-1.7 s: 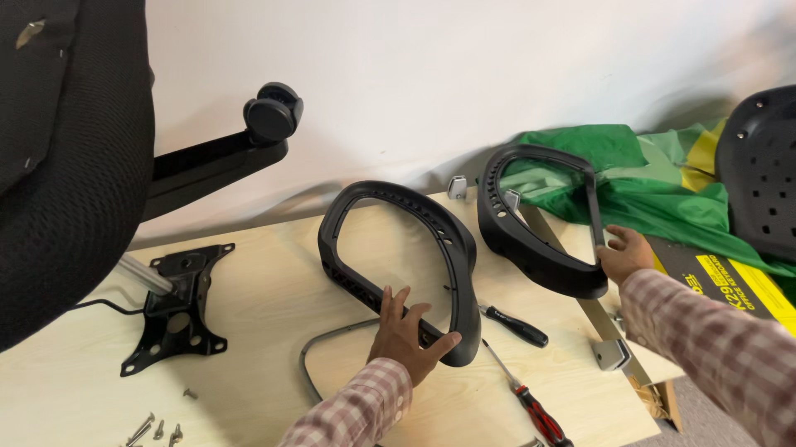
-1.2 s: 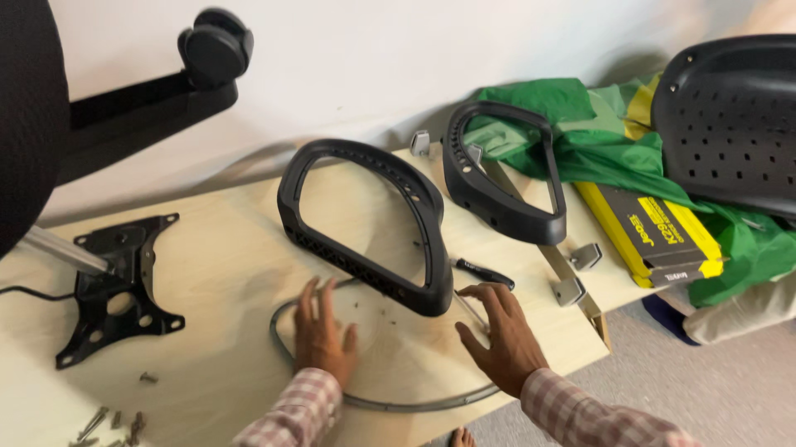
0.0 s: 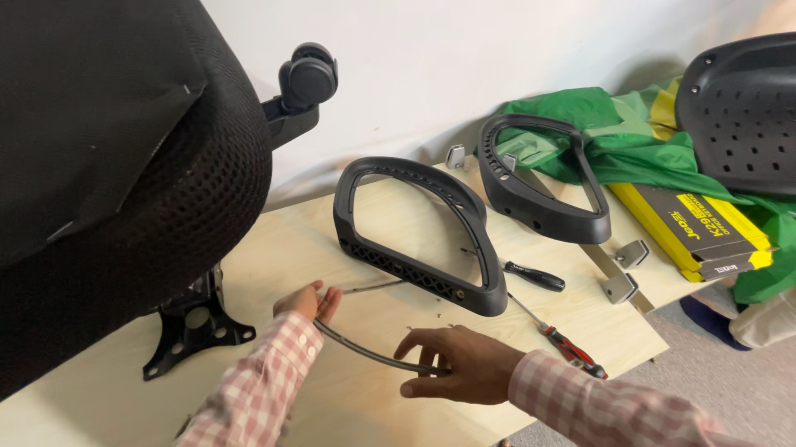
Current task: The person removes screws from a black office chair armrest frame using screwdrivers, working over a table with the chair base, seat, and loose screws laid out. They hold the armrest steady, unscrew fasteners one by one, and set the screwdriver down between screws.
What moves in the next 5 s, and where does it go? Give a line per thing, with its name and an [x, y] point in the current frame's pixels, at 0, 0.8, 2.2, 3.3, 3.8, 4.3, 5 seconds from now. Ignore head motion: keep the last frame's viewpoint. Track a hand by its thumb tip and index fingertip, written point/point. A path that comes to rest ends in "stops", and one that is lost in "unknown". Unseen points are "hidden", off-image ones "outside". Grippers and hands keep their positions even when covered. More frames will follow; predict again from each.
black armrest frame: [463, 206] [453, 198] [432, 225] [441, 229] [443, 232] [446, 233] [449, 233]
curved gray trim strip: [352, 346] [451, 209] [401, 214] [399, 236] [400, 238] [398, 238] [410, 241]
left hand: [314, 295]/[320, 283] [377, 232]/[330, 219] [331, 285]/[351, 300] [373, 295]/[337, 267] [377, 307]/[334, 276] [379, 311]/[337, 269] [390, 293]/[373, 238]
right hand: [409, 387]/[407, 361] [493, 256]/[497, 249] [458, 241]/[454, 234] [486, 276]/[487, 265] [483, 273]/[478, 265] [485, 276]/[478, 267] [515, 261]/[513, 253]

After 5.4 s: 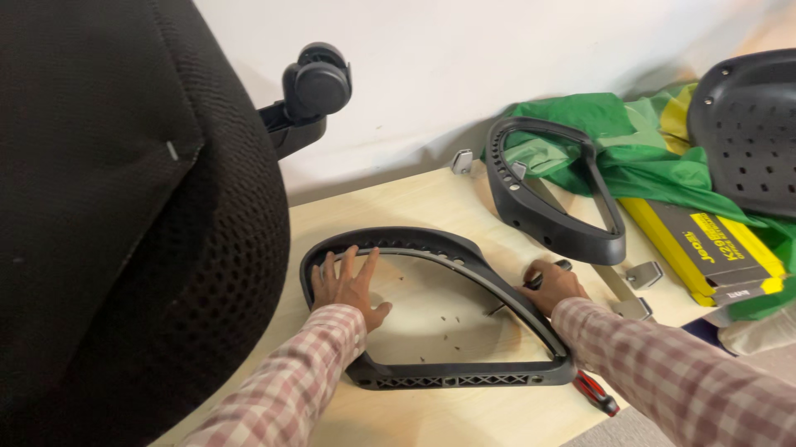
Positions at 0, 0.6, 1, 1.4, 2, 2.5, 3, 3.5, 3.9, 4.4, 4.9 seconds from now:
black armrest frame: [455, 250] [455, 251] [457, 248] [450, 244] [445, 241] [432, 242] [450, 243] [459, 251] stops
curved gray trim strip: [410, 252] [410, 254] [413, 253] [412, 252] [409, 251] [409, 252] [409, 254] [419, 256] [422, 258] [389, 256] [389, 255]
black-handled screwdriver: [529, 287] [557, 272] [572, 280] [502, 269] [495, 281] [457, 249] [459, 267] [533, 292] [530, 301] [522, 300] [539, 306]
left hand: [388, 309]/[373, 249] [385, 309]/[373, 249] [387, 310]/[376, 249] [387, 307]/[376, 248] [388, 306]/[376, 246] [385, 306]/[362, 248] [384, 306]/[373, 245] [397, 311]/[391, 246] [405, 309]/[407, 253] [438, 269]/[447, 269] [448, 293]/[450, 276]
right hand: [515, 290]/[529, 282] [551, 281]/[570, 267] [577, 287]/[578, 289] [496, 271]/[503, 267] [505, 285]/[504, 308] [463, 264]/[462, 280] [469, 276]/[469, 295] [525, 318]/[531, 321] [518, 326]/[526, 327] [514, 334]/[527, 329] [531, 331]/[534, 333]

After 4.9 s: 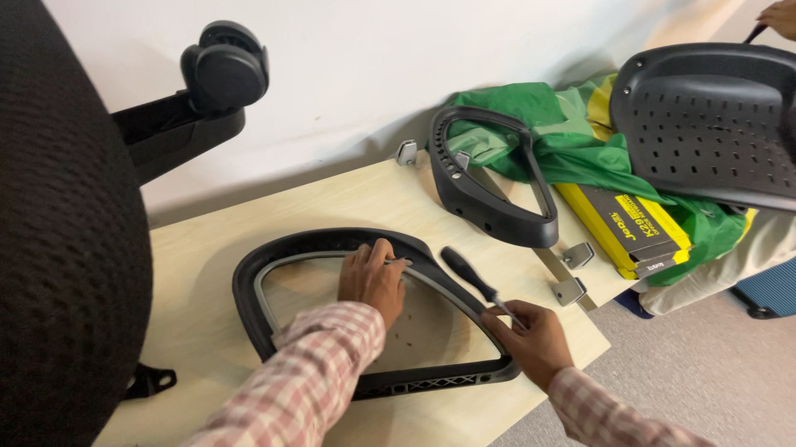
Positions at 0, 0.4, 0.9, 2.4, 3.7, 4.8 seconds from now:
black armrest frame: [410, 248] [407, 249] [399, 249] [385, 255] [391, 253] [337, 210]
curved gray trim strip: [336, 253] [357, 254] [349, 254] [334, 258] [341, 257] [300, 229]
black-handled screwdriver: [486, 293] [518, 305] [522, 310] [498, 316] [507, 320] [499, 217]
left hand: [400, 287]/[400, 270] [477, 337]/[461, 335] [481, 340]/[474, 334] [390, 275]/[393, 285] [261, 330]/[246, 313] [253, 262]/[237, 290]
right hand: [480, 318]/[484, 318] [497, 333]/[507, 329] [492, 343]/[508, 331] [460, 363]/[478, 337] [466, 368]/[493, 343] [494, 241]/[471, 260]

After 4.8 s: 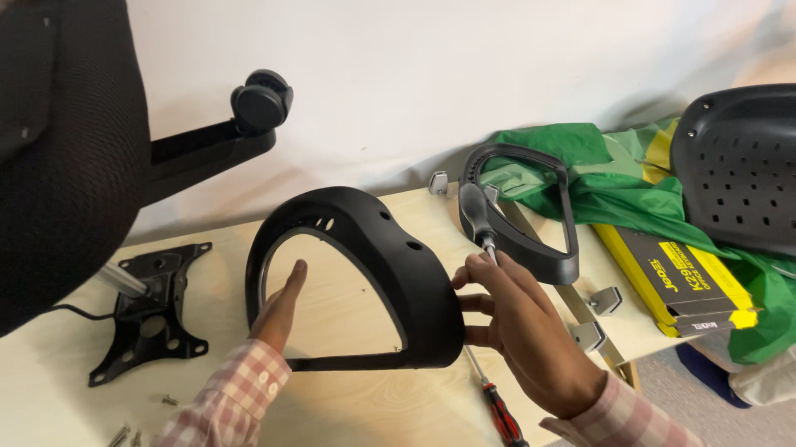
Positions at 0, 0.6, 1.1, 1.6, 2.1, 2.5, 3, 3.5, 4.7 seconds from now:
black armrest frame: [371, 230] [279, 293] [183, 333] [161, 398] [254, 393] [343, 383] [342, 375] [314, 338] [314, 338]
black-handled screwdriver: [485, 237] [384, 265] [469, 346] [466, 364] [480, 323] [500, 328] [501, 341] [518, 357] [495, 367]
left hand: [287, 264]/[275, 290] [278, 246]/[294, 266] [188, 328]/[196, 353] [187, 388]/[197, 394] [267, 392]/[291, 386] [364, 392]/[377, 411] [369, 399]/[317, 436] [390, 343]/[394, 328] [430, 358]/[426, 354]
right hand: [476, 259]/[459, 276] [391, 277]/[374, 308] [476, 360]/[466, 380] [473, 389]/[470, 384] [489, 348]/[486, 350] [507, 349]/[502, 353] [482, 366]/[471, 373] [476, 346]/[473, 356] [492, 351]/[487, 370]

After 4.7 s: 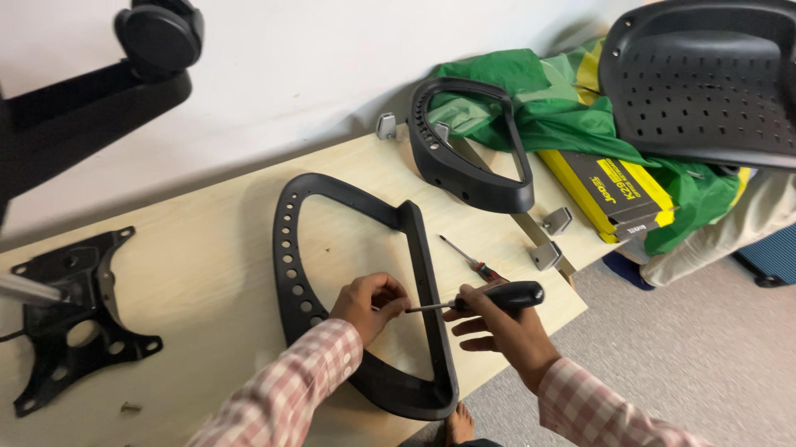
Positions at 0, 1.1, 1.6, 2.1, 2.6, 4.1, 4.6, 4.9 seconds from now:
black-handled screwdriver: [470, 302] [470, 290] [442, 290] [401, 277] [390, 272] [380, 250] [381, 241] [387, 252]
small screw: [407, 310] [392, 298] [369, 303] [333, 272] [325, 261] [316, 234] [321, 228] [326, 238]
left hand: [405, 304]/[401, 301] [385, 295]/[391, 297] [365, 298]/[369, 301] [322, 272]/[325, 272] [307, 256]/[314, 262] [314, 258]/[266, 255] [344, 272]/[293, 255] [339, 269]/[282, 247]
right hand: [467, 288]/[462, 306] [473, 274]/[465, 291] [441, 273]/[450, 294] [429, 273]/[427, 268] [410, 291]/[415, 267] [402, 248]/[399, 258] [401, 234]/[402, 250] [407, 247]/[407, 262]

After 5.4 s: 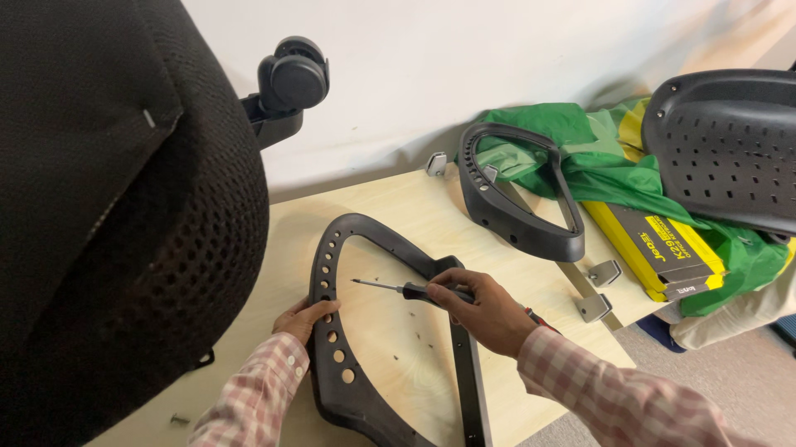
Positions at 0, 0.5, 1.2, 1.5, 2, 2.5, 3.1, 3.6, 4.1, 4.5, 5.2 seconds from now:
black-handled screwdriver: [413, 292] [393, 290] [387, 289] [383, 285] [379, 273] [374, 271] [374, 268] [373, 266] [374, 272] [365, 271] [361, 270]
small screw: [354, 279] [339, 291] [334, 292] [334, 293] hidden hidden hidden hidden hidden hidden hidden
right hand: [428, 290]/[429, 298] [405, 286]/[413, 294] [397, 286]/[407, 294] [415, 298]/[416, 264] [393, 268]/[422, 270] [386, 268]/[409, 263] [386, 270]/[413, 252] [389, 268]/[397, 240] [401, 274]/[398, 248] [369, 263]/[410, 261] [368, 270]/[391, 255]

